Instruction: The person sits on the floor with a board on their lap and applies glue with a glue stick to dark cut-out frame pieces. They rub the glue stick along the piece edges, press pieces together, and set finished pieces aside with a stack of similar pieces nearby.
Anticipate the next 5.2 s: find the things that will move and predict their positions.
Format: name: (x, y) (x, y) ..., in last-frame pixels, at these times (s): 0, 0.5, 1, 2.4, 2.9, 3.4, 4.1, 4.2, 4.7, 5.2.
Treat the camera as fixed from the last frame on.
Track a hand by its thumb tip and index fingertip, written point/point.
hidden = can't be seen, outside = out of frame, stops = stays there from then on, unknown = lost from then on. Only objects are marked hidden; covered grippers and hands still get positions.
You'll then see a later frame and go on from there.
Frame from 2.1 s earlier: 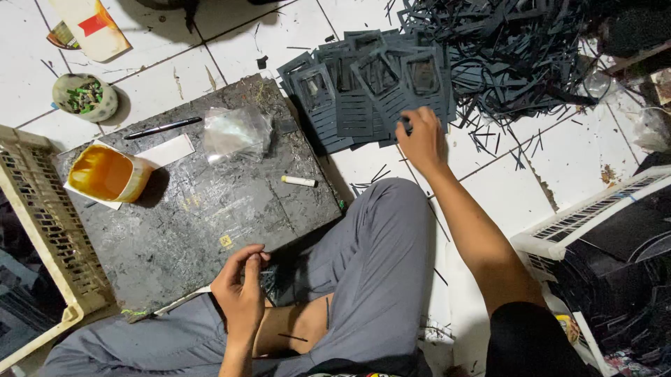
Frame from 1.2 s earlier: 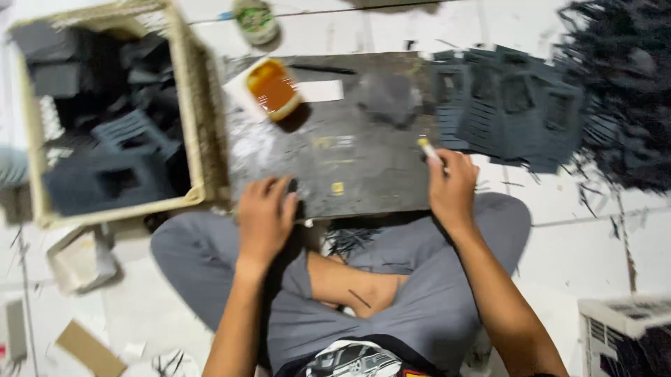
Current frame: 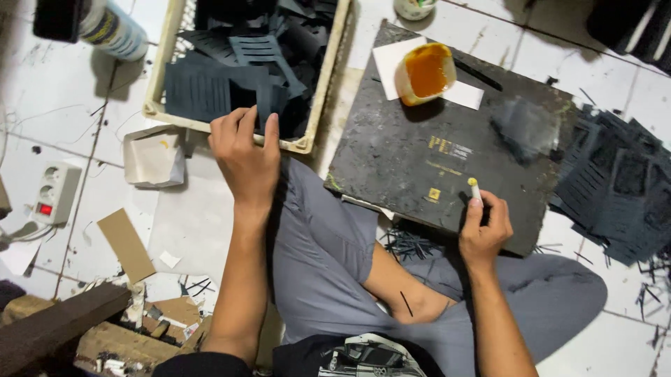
white glue stick with yellow tip: (476, 192) (534, 193) (496, 159) (454, 85) (515, 108) (479, 160) (464, 154) (472, 154) (480, 159) (475, 160)
dark slotted frame piece with window: (218, 92) (429, 151) (434, 161) (438, 160) (437, 162) (430, 162) stops
left hand: (276, 115)/(259, 109) (465, 182)/(460, 169) (435, 182)/(447, 141) (436, 161)/(441, 137) (436, 162)/(443, 140) (431, 158)/(437, 139) stops
right hand: (477, 199)/(477, 193) (526, 204)/(523, 196) (495, 170)/(503, 160) (462, 89)/(465, 82) (542, 109)/(530, 107) (481, 170)/(488, 165) (462, 166)/(466, 160) (469, 165)/(474, 160) (478, 171)/(481, 167) (476, 174)/(475, 168)

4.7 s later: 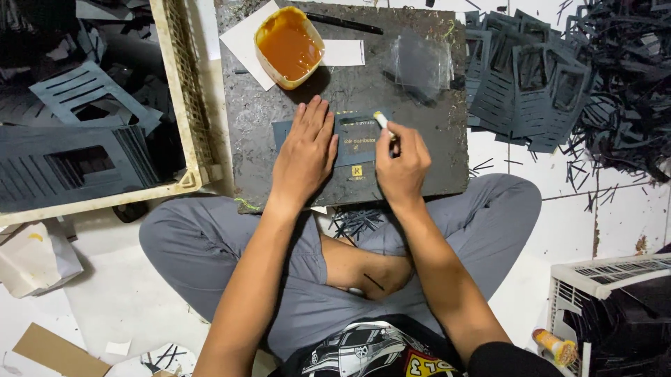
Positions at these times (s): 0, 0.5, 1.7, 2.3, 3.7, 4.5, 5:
white glue stick with yellow tip: (383, 123) (379, 122) (394, 118) (399, 145) (396, 152) (301, 48) (324, 55)
left hand: (337, 133)/(332, 111) (336, 133)/(332, 111) (354, 153)/(336, 111) (353, 153)/(336, 110) (351, 153)/(334, 110) (334, 146)/(319, 108) (337, 145)/(323, 106)
right hand: (387, 131)/(388, 126) (387, 132)/(384, 127) (402, 121)/(397, 120) (406, 141)/(403, 141) (403, 153)/(399, 151) (304, 47)/(306, 36) (337, 40)/(337, 42)

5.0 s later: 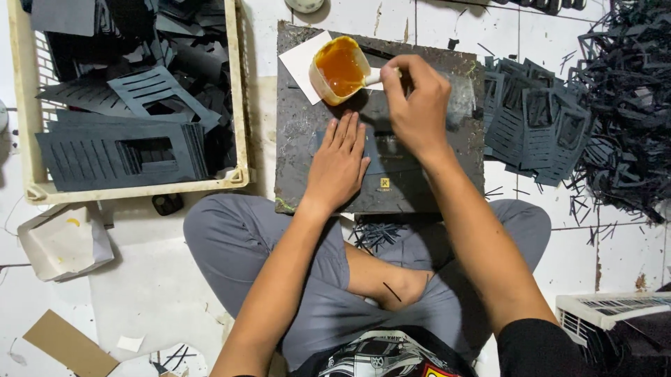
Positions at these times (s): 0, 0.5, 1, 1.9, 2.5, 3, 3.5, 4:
white glue stick with yellow tip: (374, 79) (397, 106) (421, 86) (392, 169) (389, 169) (397, 165) (414, 163) (396, 170)
right hand: (388, 67)/(387, 69) (416, 93)/(410, 94) (435, 93)/(427, 83) (394, 173)/(395, 167) (390, 174)/(391, 167) (402, 174)/(402, 167) (419, 172)/(418, 167) (396, 174)/(398, 168)

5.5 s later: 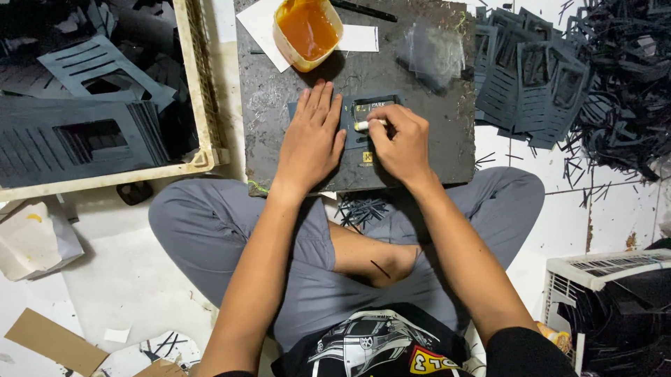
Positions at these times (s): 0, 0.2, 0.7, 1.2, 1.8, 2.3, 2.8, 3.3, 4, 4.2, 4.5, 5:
white glue stick with yellow tip: (367, 125) (361, 111) (360, 127) (372, 137) (441, 134) (447, 134) hidden hidden (447, 137) stops
clear plastic window sheet: hidden hidden hidden hidden hidden hidden (436, 47) (449, 55) (379, 119) stops
left hand: (343, 131)/(339, 95) (343, 131)/(339, 95) (343, 131)/(339, 95) (342, 130)/(339, 94) (344, 129)/(342, 93) (343, 126)/(348, 99) (352, 127)/(359, 109) (353, 125)/(359, 108) (358, 136)/(355, 143) (358, 135)/(349, 144) stops
right hand: (372, 121)/(369, 121) (371, 113)/(365, 112) (370, 128)/(364, 125) (378, 136)/(374, 134) (445, 147)/(453, 138) (451, 141)/(453, 130) (398, 91)/(410, 64) (470, 58)/(471, 51) (399, 137)/(398, 138) (403, 131)/(400, 136) (405, 127)/(405, 140) (404, 129)/(407, 145)

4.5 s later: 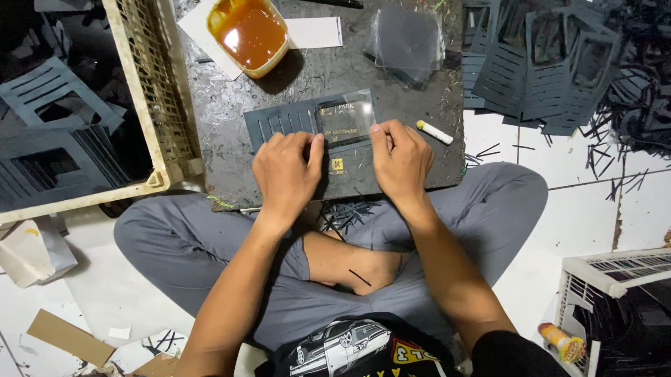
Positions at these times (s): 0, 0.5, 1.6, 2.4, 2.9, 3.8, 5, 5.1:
left hand: (319, 137)/(313, 149) (319, 140)/(313, 152) (323, 143)/(310, 155) (301, 140)/(316, 113) (297, 140)/(312, 117) (312, 148)/(307, 111) stops
right hand: (377, 127)/(380, 140) (375, 129)/(381, 145) (372, 132)/(384, 146) (341, 143)/(324, 130) (338, 167)/(318, 154) (353, 146)/(328, 118) (380, 128)/(368, 100) (378, 129)/(362, 102)

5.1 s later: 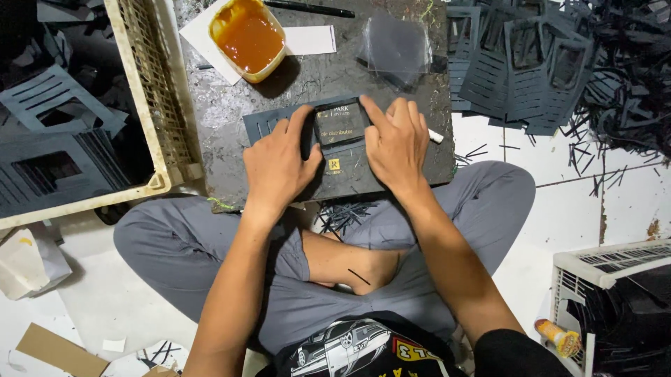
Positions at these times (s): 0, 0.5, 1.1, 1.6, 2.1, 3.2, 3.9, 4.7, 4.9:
dark slotted frame piece with window: (310, 128) (305, 132) (320, 134) (320, 137) (318, 136) (319, 134) (318, 125) (325, 142) (336, 166)
clear plastic window sheet: (340, 123) (345, 122) (348, 122) (344, 125) (342, 122) (342, 122) (352, 121) (355, 127) (360, 138)
left hand: (313, 147)/(307, 106) (342, 105)/(340, 97) (354, 89)/(340, 79) (352, 90)/(337, 78) (352, 88)/(335, 75) (352, 86)/(335, 71) (309, 115)/(302, 94) (312, 140)/(302, 133) (325, 162)/(319, 161)
right hand: (378, 126)/(361, 101) (377, 127)/(360, 106) (382, 152)/(366, 132) (378, 151)/(361, 129) (372, 132)/(362, 112) (376, 153)/(366, 128) (404, 181)/(397, 175) (359, 197)/(344, 192) (362, 188)/(348, 186)

